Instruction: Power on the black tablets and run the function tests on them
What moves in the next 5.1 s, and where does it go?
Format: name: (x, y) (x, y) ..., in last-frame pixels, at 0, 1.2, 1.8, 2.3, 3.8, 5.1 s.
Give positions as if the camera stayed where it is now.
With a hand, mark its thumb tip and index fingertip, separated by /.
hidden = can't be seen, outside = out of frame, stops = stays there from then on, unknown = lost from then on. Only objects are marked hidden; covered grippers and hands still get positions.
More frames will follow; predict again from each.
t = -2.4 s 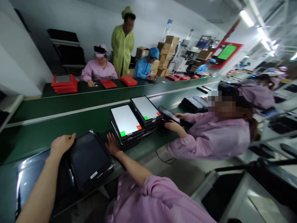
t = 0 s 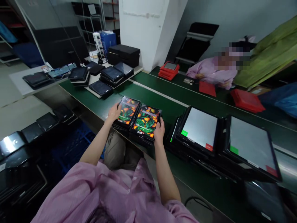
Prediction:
left hand: (121, 105)/(119, 103) (116, 119)/(114, 112) (120, 115)/(116, 110) (120, 113)/(116, 110) (117, 110)/(118, 108) (133, 107)/(128, 97)
right hand: (158, 122)/(160, 117) (147, 134)/(160, 125) (151, 130)/(161, 125) (153, 128)/(161, 124) (139, 126)/(138, 118) (155, 121)/(154, 117)

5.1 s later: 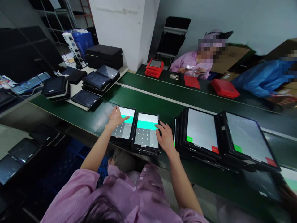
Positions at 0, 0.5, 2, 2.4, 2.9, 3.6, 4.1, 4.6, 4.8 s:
left hand: (129, 117)/(120, 106) (131, 117)/(121, 106) (125, 117)/(116, 107) (131, 117)/(120, 106) (130, 117)/(118, 105) (117, 109)/(116, 111) stops
right hand: (155, 130)/(153, 125) (155, 131)/(152, 126) (156, 130)/(154, 124) (154, 129)/(153, 126) (152, 130)/(151, 126) (156, 118)/(162, 113) (155, 120)/(160, 113) stops

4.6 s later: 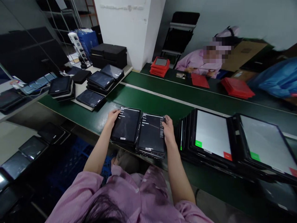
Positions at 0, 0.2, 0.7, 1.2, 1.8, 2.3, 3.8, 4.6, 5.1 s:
black tablet: (126, 125) (127, 124) (126, 124) (126, 124) (126, 124) (126, 124) (127, 122) (152, 130) (149, 129)
left hand: (122, 110)/(121, 110) (121, 109)/(120, 111) (120, 110)/(120, 111) (120, 111)/(120, 110) (123, 109)/(121, 110) (121, 109)/(121, 112) (125, 112)/(122, 110) (143, 123)/(141, 122) (141, 122)/(140, 123)
right hand: (162, 121)/(165, 114) (162, 122)/(165, 114) (163, 121)/(166, 114) (160, 120)/(165, 113) (160, 118)/(163, 112) (158, 118)/(163, 111) (162, 123)/(166, 116) (169, 131)/(166, 123) (169, 133)/(172, 123)

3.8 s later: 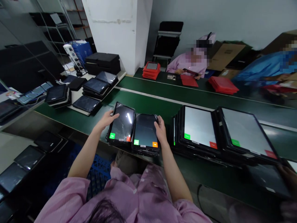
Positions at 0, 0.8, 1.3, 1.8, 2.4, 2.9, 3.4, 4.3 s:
black tablet: (122, 123) (146, 129) (143, 128) (211, 117) (207, 121) stops
left hand: (119, 113)/(117, 112) (137, 122)/(136, 122) (135, 122)/(134, 123) (195, 111)/(190, 114) (178, 108)/(174, 111) (135, 116)/(136, 115) (133, 115)/(135, 114) (134, 115)/(132, 113)
right hand: (155, 121)/(159, 115) (161, 128)/(159, 121) (160, 129)/(163, 120) (248, 116)/(233, 109) (254, 154)/(247, 141) (150, 135)/(154, 125) (152, 127)/(159, 121) (142, 155)/(159, 139)

